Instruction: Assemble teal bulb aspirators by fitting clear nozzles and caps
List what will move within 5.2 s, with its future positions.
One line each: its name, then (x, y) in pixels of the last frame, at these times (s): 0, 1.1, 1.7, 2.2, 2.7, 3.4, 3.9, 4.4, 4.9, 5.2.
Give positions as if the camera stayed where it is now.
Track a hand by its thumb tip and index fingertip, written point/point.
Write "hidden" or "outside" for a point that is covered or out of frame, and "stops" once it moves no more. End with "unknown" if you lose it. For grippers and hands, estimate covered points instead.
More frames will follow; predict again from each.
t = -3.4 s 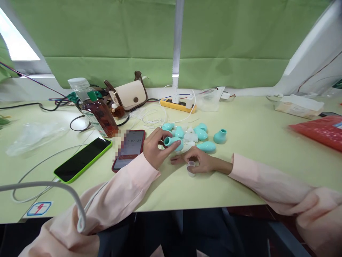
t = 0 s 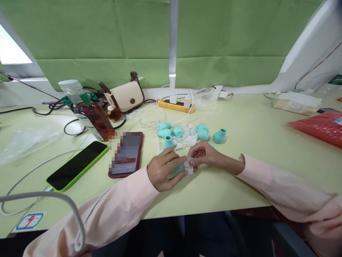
clear plastic nozzle: (189, 166) (189, 167) (188, 167) (187, 164) (187, 163) (187, 162) (187, 162) (187, 160) (188, 157) (194, 149)
left hand: (188, 171)/(189, 161) (185, 166)/(188, 169) (184, 165)/(184, 169) (182, 161)/(184, 165) (185, 162)/(185, 160) (181, 159)/(184, 159) (184, 162)/(186, 160) (181, 157)/(183, 158) (181, 159)/(182, 158) (185, 164)/(185, 163)
right hand: (190, 164)/(188, 164) (188, 164)/(188, 165) (188, 164)/(189, 165) (188, 160)/(187, 162) (188, 160)/(187, 162) (187, 159)/(186, 159) (188, 162)/(186, 160) (187, 160)/(186, 158) (188, 160)/(189, 155) (190, 153)/(193, 149)

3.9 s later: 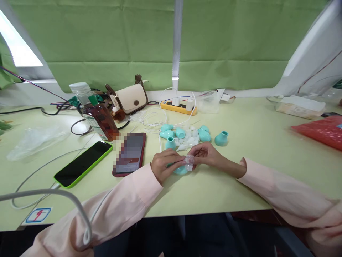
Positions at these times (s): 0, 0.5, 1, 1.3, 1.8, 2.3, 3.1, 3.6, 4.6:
teal bulb: (181, 170) (180, 168) (181, 167) (186, 170) (182, 149) (181, 141) (189, 149) (187, 143) (182, 155)
clear plastic nozzle: (189, 163) (188, 161) (190, 158) (195, 150) (203, 136) (198, 148) (198, 141) (194, 139) (195, 139)
left hand: (186, 163)/(187, 160) (182, 158)/(185, 159) (182, 159)/(183, 159) (186, 164)/(187, 163) (185, 153)/(186, 153) (183, 146)/(186, 143) (185, 157)/(184, 160) (183, 153)/(185, 152) (178, 152)/(181, 151)
right hand: (190, 162)/(188, 161) (189, 160)/(188, 159) (189, 161)/(191, 156) (192, 154)/(195, 151) (200, 138)/(203, 137) (196, 153)/(199, 153) (198, 144)/(199, 142) (194, 142)/(195, 140) (195, 144)/(194, 137)

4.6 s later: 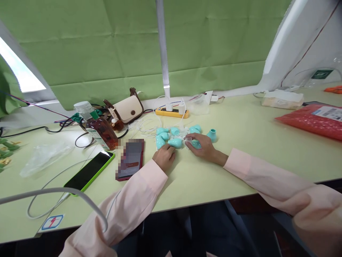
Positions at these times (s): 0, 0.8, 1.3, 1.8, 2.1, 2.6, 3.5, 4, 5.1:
clear plastic nozzle: (187, 139) (171, 145) (178, 152) (184, 150) hidden hidden hidden (181, 157) (177, 167)
small white cap: hidden hidden hidden hidden hidden hidden (180, 136) (184, 148) (179, 162)
left hand: (174, 153)/(178, 152) (175, 148)/(168, 148) (181, 156)/(177, 153) (186, 158)/(190, 155) (204, 161)/(198, 162) (202, 157)/(198, 161) (210, 172)/(196, 159) (185, 163)/(187, 151) (182, 170)/(181, 160)
right hand: (188, 143)/(185, 138) (185, 148)/(184, 148) (183, 149)/(182, 150) (182, 147)/(179, 145) (170, 137)/(171, 136) (168, 131)/(168, 128) (178, 136)/(178, 135) (182, 149)/(183, 147) (182, 165)/(181, 160)

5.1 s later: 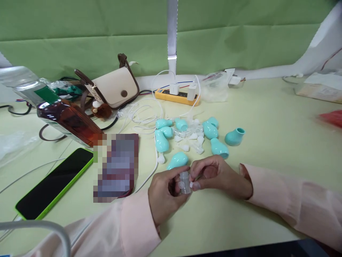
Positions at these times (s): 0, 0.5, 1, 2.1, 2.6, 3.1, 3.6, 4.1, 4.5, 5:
left hand: (192, 190)/(190, 170) (198, 197)/(188, 180) (195, 193)/(192, 181) (186, 186)/(191, 174) (191, 189)/(192, 178) (189, 188)/(192, 180) (188, 191)/(192, 182) (187, 195)/(191, 183) (187, 198)/(194, 192) (192, 195)/(194, 186)
right hand: (197, 190)/(195, 181) (197, 184)/(196, 179) (198, 185)/(198, 186) (193, 183)/(191, 179) (193, 186)/(191, 182) (193, 187)/(192, 184) (192, 189)/(192, 184) (194, 192)/(192, 184) (195, 196)/(189, 181) (197, 193)/(198, 193)

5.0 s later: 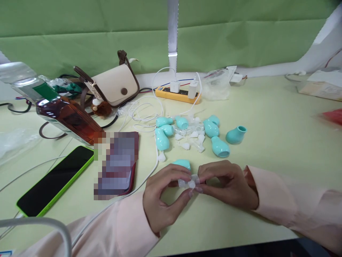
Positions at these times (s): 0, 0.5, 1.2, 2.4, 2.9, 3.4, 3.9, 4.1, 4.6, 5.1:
teal bulb: (181, 166) (181, 166) (181, 166) (188, 171) (222, 190) (215, 181) (212, 186) (211, 188) (208, 189) (205, 190)
clear plastic nozzle: (189, 183) (190, 189) (189, 190) (182, 179) (187, 182) (185, 177) (185, 190) (184, 190) (181, 188) (180, 189)
small white cap: (191, 184) (193, 194) (193, 194) (187, 184) (183, 183) (180, 182) (180, 187) (179, 184) stops
left hand: (192, 193)/(195, 184) (200, 201)/(197, 184) (200, 203)/(197, 184) (191, 188)/(188, 171) (191, 186)/(191, 175) (187, 183)/(192, 172) (190, 185)/(179, 202) (187, 182)/(177, 202) (184, 179)/(174, 198) (185, 182)/(174, 198)
right hand: (197, 191)/(199, 191) (200, 197)/(196, 199) (199, 197)/(196, 199) (192, 182)/(182, 171) (230, 207)/(220, 183) (225, 193)/(210, 172) (214, 194)/(207, 180) (208, 197)/(205, 185) (201, 200)/(199, 187) (200, 201)/(196, 186)

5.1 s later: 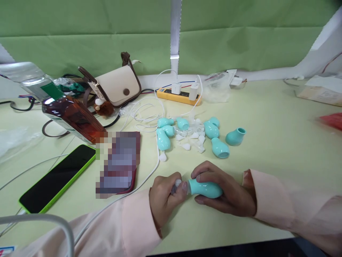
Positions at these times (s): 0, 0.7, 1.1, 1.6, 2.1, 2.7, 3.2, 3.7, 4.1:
teal bulb: (206, 188) (212, 190) (209, 198) (207, 196) (204, 191) (173, 178) (174, 178) (176, 183) (177, 184)
clear plastic nozzle: (181, 188) (186, 197) (187, 202) (181, 193) (180, 188) (184, 173) (184, 168) (187, 173) (187, 175)
small white cap: (178, 183) (184, 193) (185, 202) (181, 189) (180, 183) (182, 180) (181, 175) (184, 178) (184, 179)
left hand: (186, 181)/(175, 196) (192, 193)/(181, 204) (191, 198)/(179, 210) (191, 186)/(175, 202) (189, 182)/(177, 202) (183, 181)/(184, 168) (182, 178)/(183, 166) (185, 181)/(187, 168) (188, 182)/(188, 174)
right hand: (201, 200)/(196, 184) (207, 211)/(199, 181) (206, 214)/(195, 193) (204, 214)/(195, 189) (200, 212)/(193, 186) (200, 181)/(195, 165) (209, 141)/(202, 142) (208, 144)/(202, 141) (207, 144)/(206, 145)

